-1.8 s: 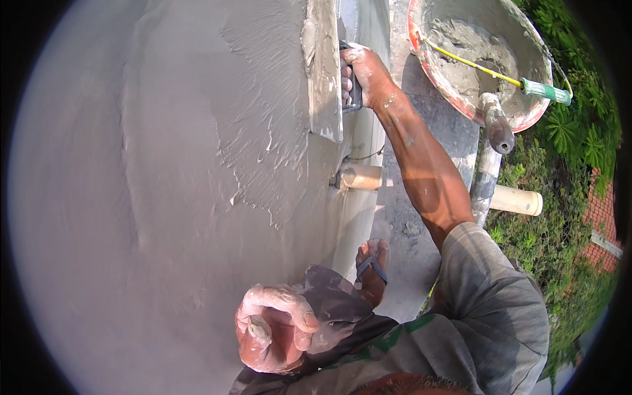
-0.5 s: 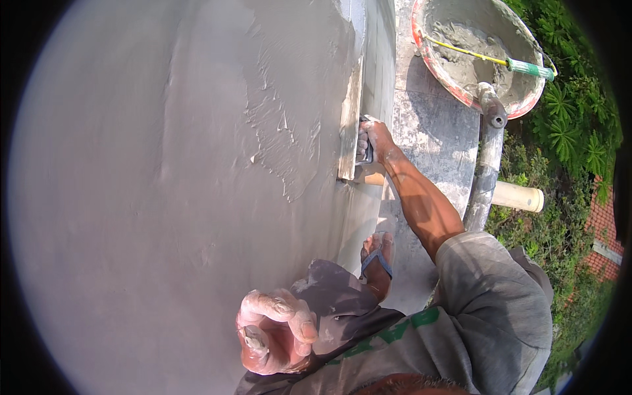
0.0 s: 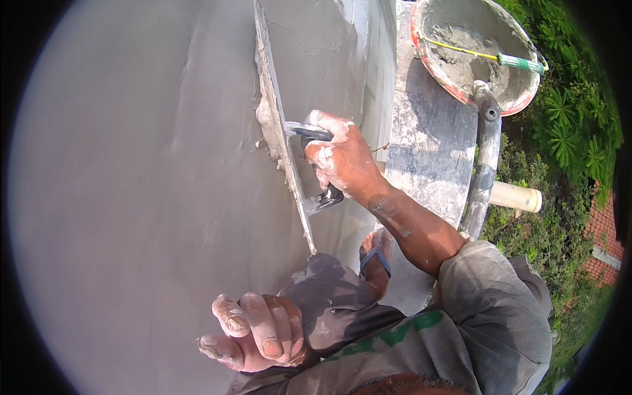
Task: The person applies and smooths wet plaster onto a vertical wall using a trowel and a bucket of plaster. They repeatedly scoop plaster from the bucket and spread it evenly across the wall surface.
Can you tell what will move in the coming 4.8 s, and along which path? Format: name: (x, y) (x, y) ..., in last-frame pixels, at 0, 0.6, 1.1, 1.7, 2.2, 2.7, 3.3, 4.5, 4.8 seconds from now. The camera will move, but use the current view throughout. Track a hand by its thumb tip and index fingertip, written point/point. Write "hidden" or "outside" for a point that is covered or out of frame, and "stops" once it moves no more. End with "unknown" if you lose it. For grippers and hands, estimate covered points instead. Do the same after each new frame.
rectangular plastering trowel with dark handle: (284, 143) (374, 126) (359, 126) (359, 161) (363, 120) (351, 75) (355, 148) (357, 151) (362, 144)
left hand: (206, 335)/(239, 314) (196, 316)/(225, 316) (193, 271)/(227, 241) (213, 251)/(258, 225) (201, 265)/(238, 235) (207, 253)/(251, 227) (213, 257)/(258, 235) (213, 267)/(260, 251) (209, 278)/(252, 263)
right hand: (311, 151)/(315, 149) (384, 123)/(383, 125) (368, 119)/(366, 125) (369, 156)/(372, 159) (373, 115)/(371, 115) (362, 62)/(358, 64) (364, 144)/(362, 146) (367, 149)/(371, 149) (370, 145)/(370, 145)

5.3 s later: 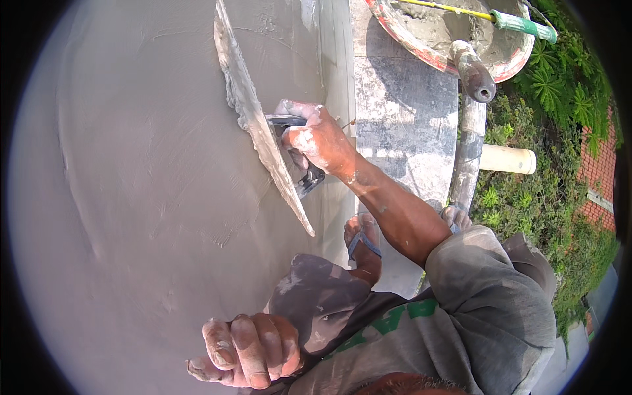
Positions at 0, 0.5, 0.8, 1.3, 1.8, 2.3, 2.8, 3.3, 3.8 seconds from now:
rectangular plastering trowel with dark handle: (262, 128) (320, 106) (309, 70) (326, 141) (319, 92) (304, 67) (324, 150) (317, 129) (323, 127)
left hand: (190, 359)/(226, 357) (185, 342)/(216, 338) (180, 330)/(211, 322) (185, 309)/(226, 297) (176, 307)/(209, 284) (179, 312)/(214, 297) (190, 330)/(234, 331) (186, 329)/(226, 326) (194, 339)/(235, 338)
right hand: (289, 137)/(285, 135) (332, 105)/(330, 108) (322, 70)/(320, 74) (334, 134)/(336, 135) (329, 81)/(330, 83) (310, 44)/(304, 47) (334, 148)/(336, 149) (325, 116)/(324, 117) (334, 127)/(332, 127)

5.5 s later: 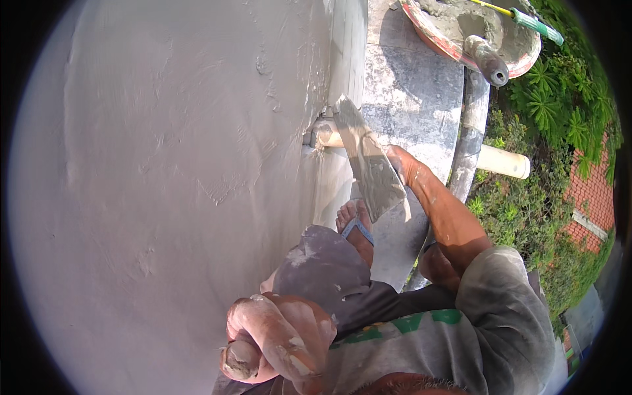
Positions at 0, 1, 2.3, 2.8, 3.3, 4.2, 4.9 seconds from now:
rectangular plastering trowel with dark handle: (369, 163) (306, 114) (289, 85) (330, 91) (324, 92) (204, 178) (316, 96)
left hand: (226, 356)/(279, 368) (208, 316)/(265, 340) (179, 313)/(227, 319) (181, 325)/(224, 333) (175, 298)/(215, 295) (179, 361)/(219, 380) (168, 337)/(216, 335)
right hand: (370, 150)/(365, 157) (325, 115)/(324, 119) (306, 93)/(304, 92) (339, 105)/(334, 108) (333, 93)/(331, 94) (274, 171)/(271, 153) (323, 111)/(320, 112)

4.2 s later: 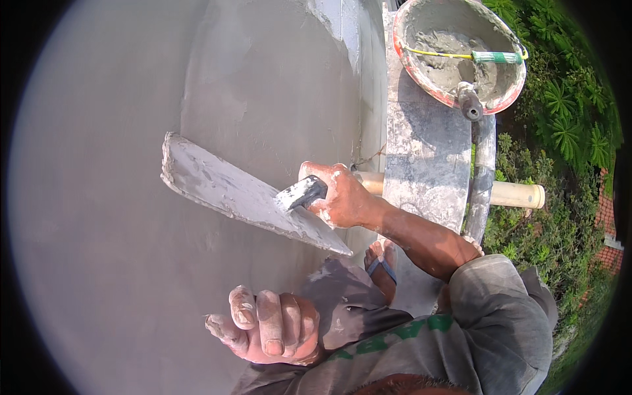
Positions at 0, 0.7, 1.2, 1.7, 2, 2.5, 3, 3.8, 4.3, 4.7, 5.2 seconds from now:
rectangular plastering trowel with dark handle: (257, 200) (348, 150) (249, 223) (344, 220) (323, 201) (322, 236) (354, 180) (177, 261) (337, 249) (299, 221) (139, 225)
left hand: (209, 315)/(243, 316) (203, 304)/(249, 297) (275, 359)/(300, 355) (353, 382)/(340, 366) (351, 379)/(339, 366) (350, 378)/(339, 364) (346, 374)/(335, 365) (350, 370)/(339, 360) (352, 366)/(336, 353) (353, 369)/(340, 355) (352, 364)/(339, 353)
right hand: (310, 201)/(309, 188) (354, 163)/(352, 164) (276, 248)/(279, 234) (354, 229)/(349, 230) (333, 203)/(335, 206) (325, 253)/(336, 246) (360, 181)/(357, 188) (232, 310)/(233, 291) (352, 258)/(384, 239) (309, 229)/(307, 236) (173, 280)/(184, 254)

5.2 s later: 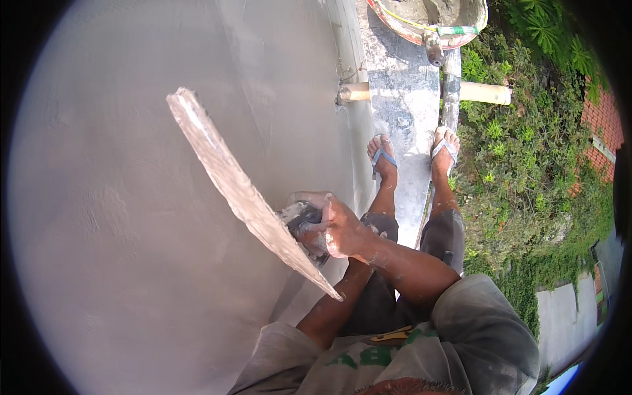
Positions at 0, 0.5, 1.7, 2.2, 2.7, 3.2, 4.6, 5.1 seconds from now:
rectangular plastering trowel with dark handle: (252, 204) (267, 96) (281, 190) (299, 48) (256, 180) (292, 46) (324, 80) (279, 251)
right hand: (295, 220)/(288, 204) (285, 111)/(295, 111) (315, 192)/(314, 183) (312, 55)/(308, 59) (297, 172)/(294, 144) (295, 36)/(295, 46) (332, 81)/(333, 77) (319, 247)/(315, 238)

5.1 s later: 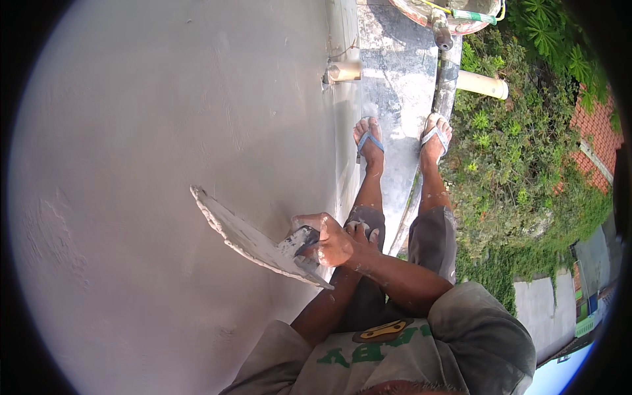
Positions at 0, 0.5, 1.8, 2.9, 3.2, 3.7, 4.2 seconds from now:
rectangular plastering trowel with dark handle: (259, 247) (321, 163) (229, 122) (274, 100) (279, 3) (216, 261) outside
left hand: (374, 232)/(364, 227) (370, 231)/(360, 224) (372, 228)/(358, 219) (372, 220)/(355, 211) (375, 223)/(358, 216) (375, 218)/(362, 212) (379, 220)/(361, 212)
right hand: (303, 242)/(299, 232) (341, 160)/(362, 128) (263, 138)/(267, 131) (304, 119)/(307, 104) outside/(287, 2) (263, 235)/(251, 206) outside

